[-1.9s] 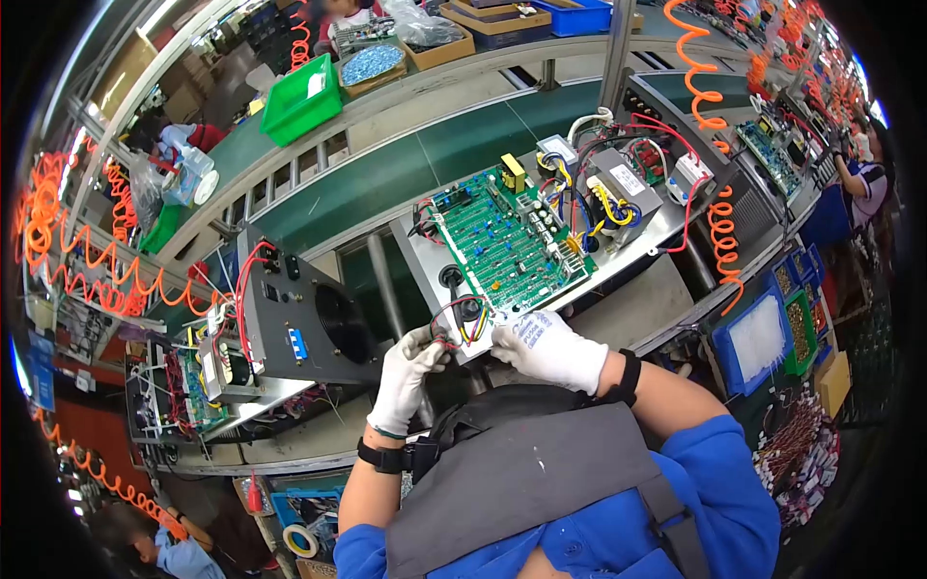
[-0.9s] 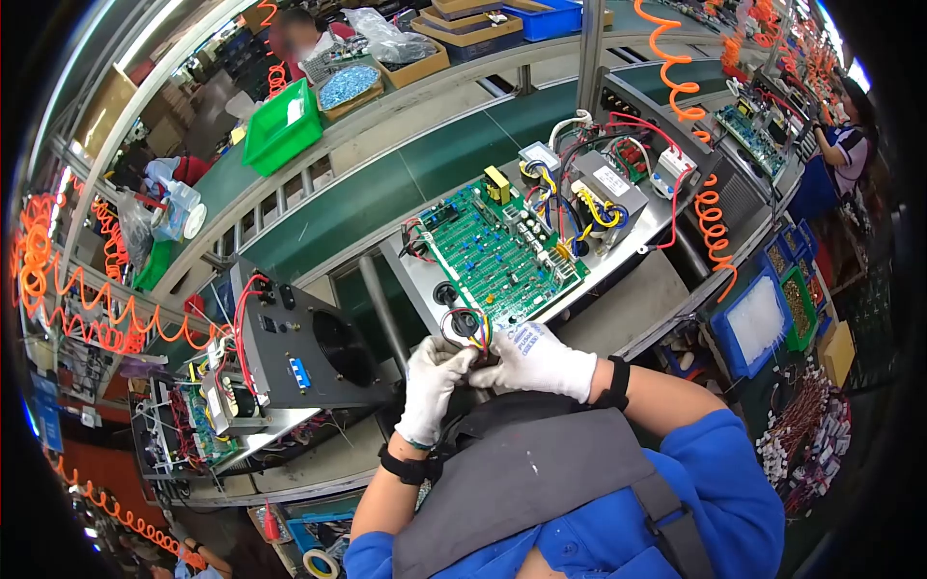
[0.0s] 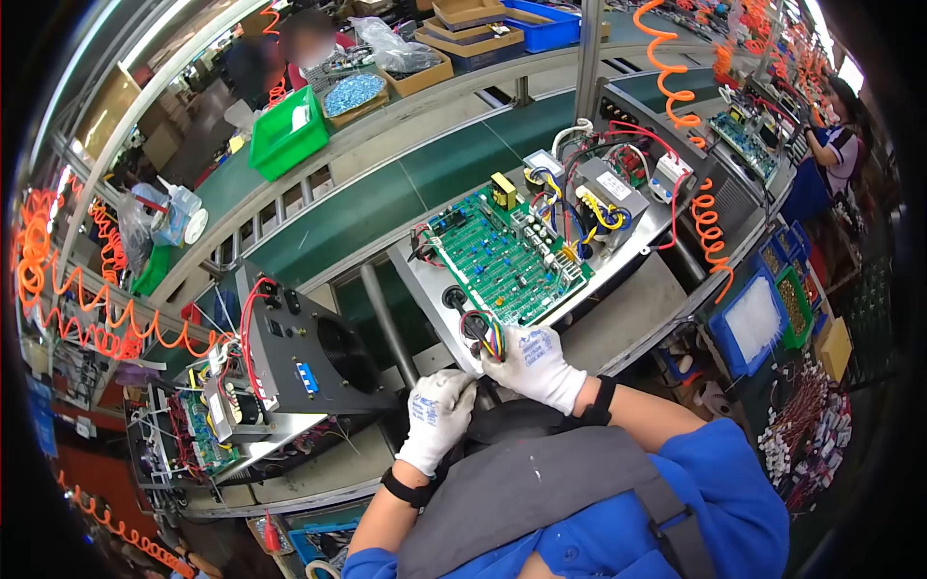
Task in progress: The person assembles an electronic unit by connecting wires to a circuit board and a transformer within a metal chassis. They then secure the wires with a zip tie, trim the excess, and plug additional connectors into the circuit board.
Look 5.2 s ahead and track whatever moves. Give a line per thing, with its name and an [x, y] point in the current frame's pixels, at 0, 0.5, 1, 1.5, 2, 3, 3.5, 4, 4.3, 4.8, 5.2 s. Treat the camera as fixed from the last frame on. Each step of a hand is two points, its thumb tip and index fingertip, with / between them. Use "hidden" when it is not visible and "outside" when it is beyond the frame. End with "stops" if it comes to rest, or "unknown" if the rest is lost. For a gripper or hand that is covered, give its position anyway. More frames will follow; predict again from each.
looped multicolored wire bundle: [484, 336] [485, 334] [487, 332] [485, 333] [485, 333] [486, 333] [485, 325] [487, 355] [485, 349] [482, 337] [479, 326]
white zip tie: hidden hidden [514, 354] [508, 356] [505, 361] [502, 362] [493, 369] [495, 370] [509, 370] [513, 373] [516, 376]
left hand: [471, 386]/[472, 380] [480, 379]/[479, 376] [514, 395]/[513, 375] [498, 368]/[496, 353] [496, 367]/[493, 351] [496, 370]/[492, 348] [487, 359]/[484, 338] [489, 392]/[505, 371] [509, 380]/[507, 367] [535, 358]/[529, 356] [473, 380]/[473, 368]
right hand: [484, 354]/[502, 346] [495, 358]/[508, 341] [538, 348]/[529, 339] [520, 361]/[518, 349] [513, 366]/[512, 352] [509, 370]/[501, 357] [501, 396]/[496, 389] [482, 358]/[467, 353] [484, 344]/[477, 335] [472, 342]/[470, 335] [462, 292]/[445, 291]

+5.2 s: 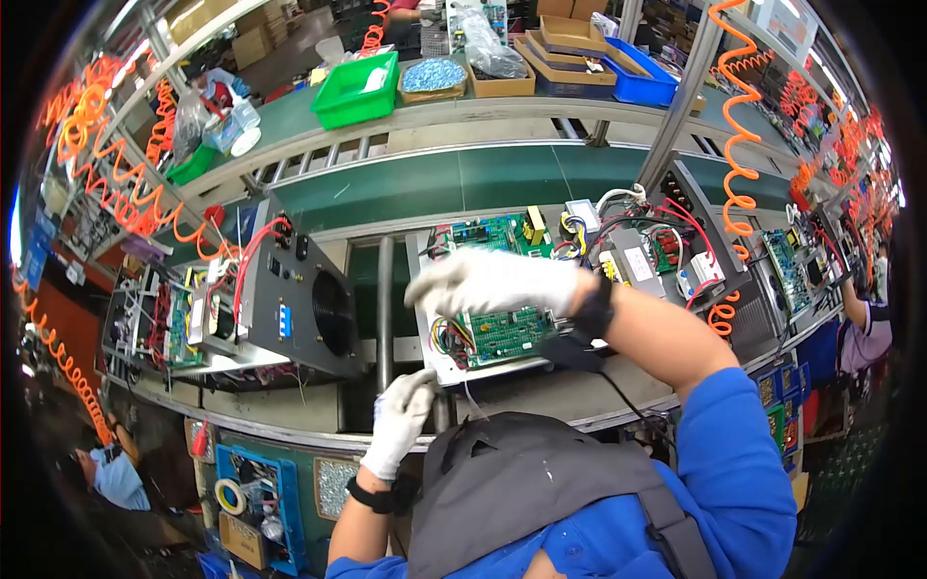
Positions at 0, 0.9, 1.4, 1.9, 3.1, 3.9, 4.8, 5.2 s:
metal chassis with green circuit board and transformer: [568, 276] [568, 276] [570, 285] [552, 287] [577, 286] stops
thin wire harness with white connectors: hidden hidden hidden hidden [781, 516] [812, 462] [604, 412] [604, 454]
left hand: [428, 388]/[433, 378] [392, 346]/[388, 323] [441, 371]/[427, 349] [425, 358]/[422, 342] [598, 441]/[582, 423] [599, 432]/[605, 406] [599, 427]/[608, 395] [604, 463]/[597, 452]
right hand: [442, 310]/[430, 301] [742, 272]/[743, 267] [725, 280]/[721, 268] [638, 327]/[639, 328] [785, 508]/[784, 512] [828, 451]/[827, 441] [614, 414]/[603, 427] [615, 453]/[614, 459]

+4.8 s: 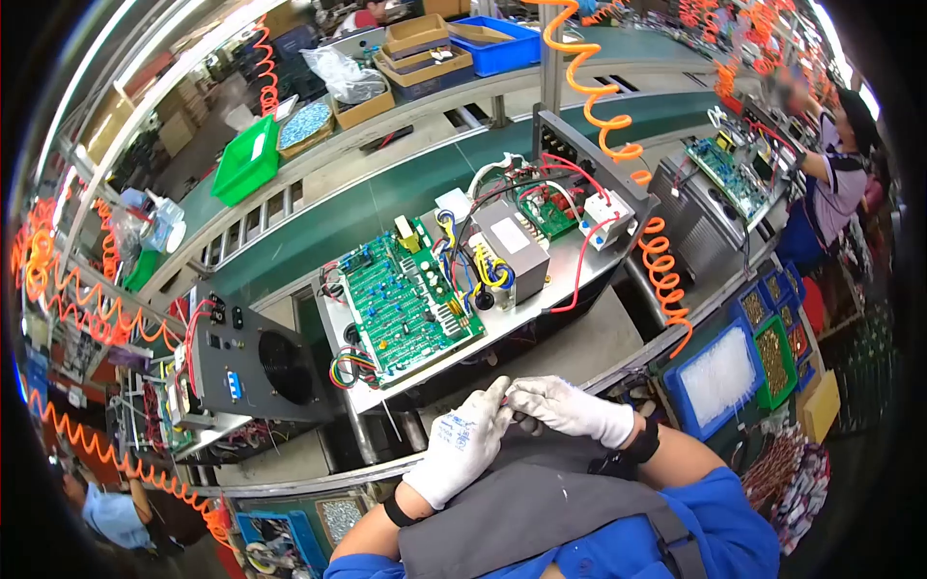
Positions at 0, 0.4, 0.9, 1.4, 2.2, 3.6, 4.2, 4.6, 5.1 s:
thin wire harness with white connectors: [505, 400] [519, 442] hidden hidden hidden [456, 361] [495, 317] [483, 303] [467, 300]
left hand: [507, 416]/[505, 381] [517, 453]/[513, 442] [488, 305]/[485, 303] [484, 316]/[483, 315] [483, 318]/[484, 311] [438, 372]/[437, 367] [412, 248]/[426, 243] [439, 239]/[447, 247] [438, 240]/[438, 242]
right hand: [512, 400]/[514, 414] [529, 440]/[540, 445] [510, 335]/[496, 326] [519, 315]/[502, 311] [497, 328]/[492, 330] [545, 336]/[548, 329] [506, 341]/[512, 342] [497, 330]/[493, 319] [483, 303]/[485, 314]

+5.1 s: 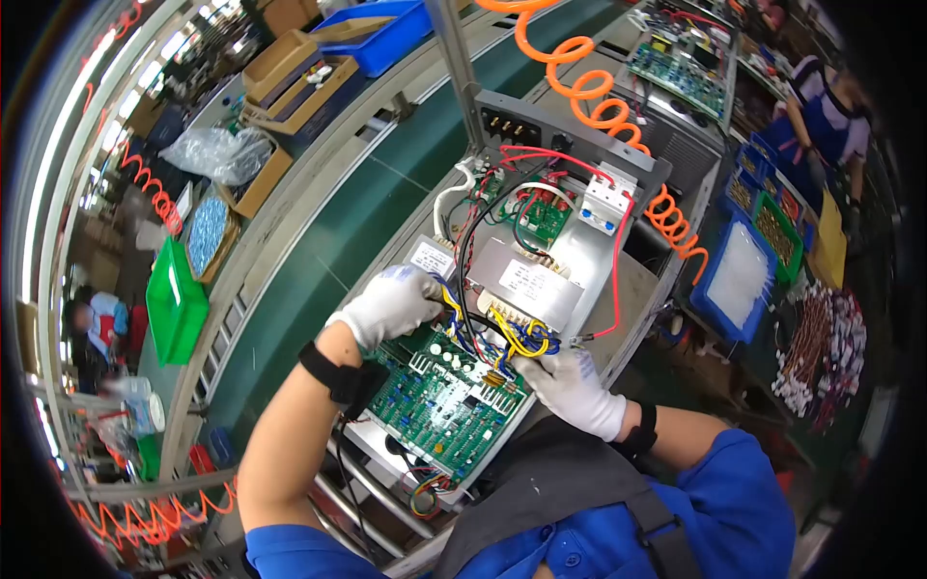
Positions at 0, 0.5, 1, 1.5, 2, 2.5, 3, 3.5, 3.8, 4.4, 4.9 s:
thin wire harness with white connectors: [501, 363] [485, 356] [486, 353] [484, 355] [435, 309] [381, 307] [430, 324] [436, 326] [430, 326] [434, 326] [439, 324]
left hand: [432, 312]/[431, 311] [447, 322]/[437, 325] [443, 328]/[442, 326] [445, 323]/[454, 320] [405, 294]/[412, 290] [371, 314]/[372, 306] [373, 344]/[350, 306] [373, 344]/[362, 313] [373, 345]/[366, 318] stops
right hand: [521, 360]/[526, 366] [506, 349]/[496, 325] [502, 359]/[497, 342] [500, 353]/[500, 350] [570, 416]/[543, 397] [385, 315]/[399, 309] [413, 311]/[421, 299] stops

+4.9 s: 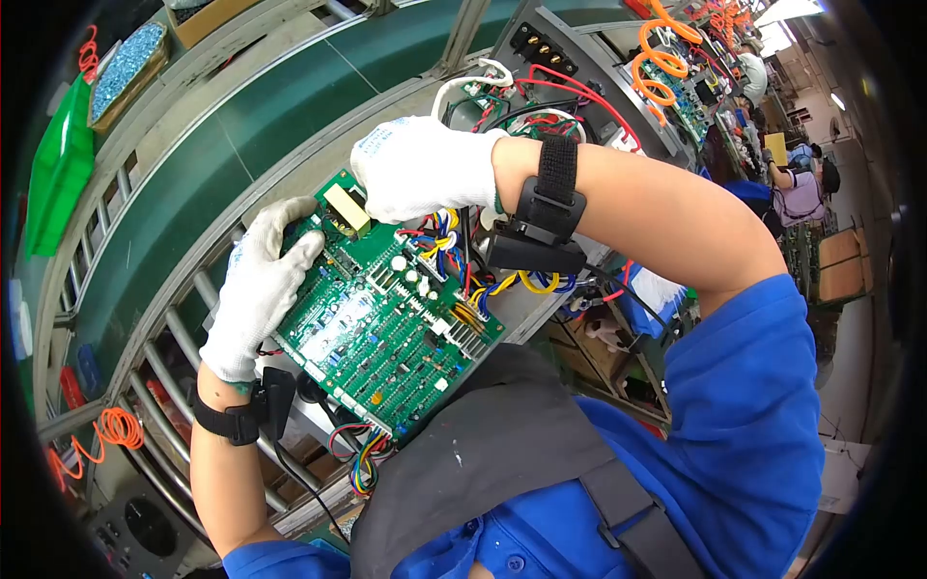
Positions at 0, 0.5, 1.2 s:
left hand: [318, 239]/[312, 206] [323, 238]/[317, 207] [310, 243]/[288, 200]
right hand: [389, 207]/[390, 188] [392, 215]/[397, 207] [379, 218]/[385, 192]

